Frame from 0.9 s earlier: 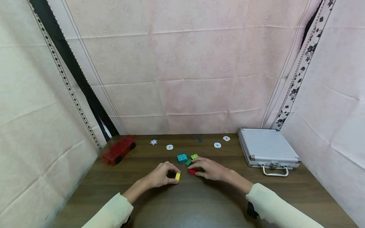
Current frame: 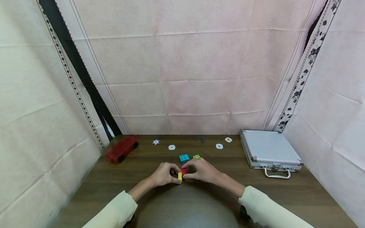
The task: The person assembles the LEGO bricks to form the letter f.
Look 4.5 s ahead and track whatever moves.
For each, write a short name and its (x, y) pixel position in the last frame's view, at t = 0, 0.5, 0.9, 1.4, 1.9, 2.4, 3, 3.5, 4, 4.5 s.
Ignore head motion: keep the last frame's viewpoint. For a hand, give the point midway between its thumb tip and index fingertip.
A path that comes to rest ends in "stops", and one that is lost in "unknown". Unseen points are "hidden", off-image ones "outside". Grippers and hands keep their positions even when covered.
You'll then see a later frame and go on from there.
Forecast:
long lime green LEGO brick: (197, 157) (197, 157) (197, 157) (197, 157) (197, 157) (197, 157) (198, 159) (201, 158) (197, 158) (188, 164)
right hand: (181, 172) (178, 174) (177, 173) (177, 175) (179, 173) (193, 158) (197, 159) (199, 160) (195, 159) (185, 166)

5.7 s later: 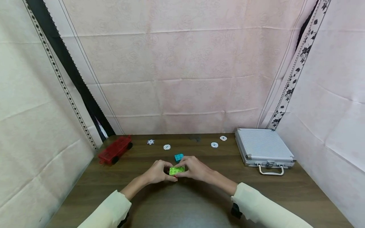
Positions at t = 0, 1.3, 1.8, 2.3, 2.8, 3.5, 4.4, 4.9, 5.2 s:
small dark green LEGO brick: (186, 162) (186, 162) (187, 162) (188, 162) (189, 160) (180, 163) (175, 166) stops
right hand: (174, 172) (185, 160) (184, 162) (185, 162) (185, 161) (177, 164) (172, 169) stops

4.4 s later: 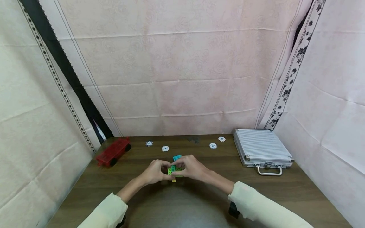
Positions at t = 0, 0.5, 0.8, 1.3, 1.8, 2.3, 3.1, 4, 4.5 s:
turquoise LEGO brick: (177, 158) (177, 158) (177, 158) (177, 158) (177, 158) (177, 159) (187, 161) (187, 156) (180, 160)
right hand: (170, 170) (170, 171) (170, 172) (170, 171) (177, 160) (178, 157) (184, 162) (185, 158) (177, 162)

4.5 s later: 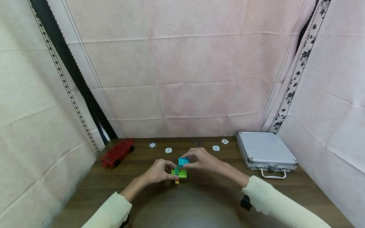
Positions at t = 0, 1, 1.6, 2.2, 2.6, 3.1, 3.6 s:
yellow LEGO brick: (177, 182) (177, 182) (177, 182) (177, 182) (177, 182) (179, 181) (187, 176)
red LEGO brick: hidden hidden hidden hidden hidden (179, 177) (187, 172)
long lime green LEGO brick: (179, 174) (180, 175) (180, 175) (180, 175) (180, 175) (181, 172) (189, 167)
small dark green LEGO brick: (177, 170) hidden hidden hidden hidden (179, 170) (187, 164)
turquoise LEGO brick: (184, 161) (179, 167) (179, 167) (179, 168) (180, 168) (181, 165) (191, 159)
left hand: (177, 174) (177, 175) (177, 174) (177, 174) (177, 174) (179, 171) (186, 162)
right hand: (181, 163) (176, 169) (176, 169) (177, 169) (177, 170) (182, 165) (190, 159)

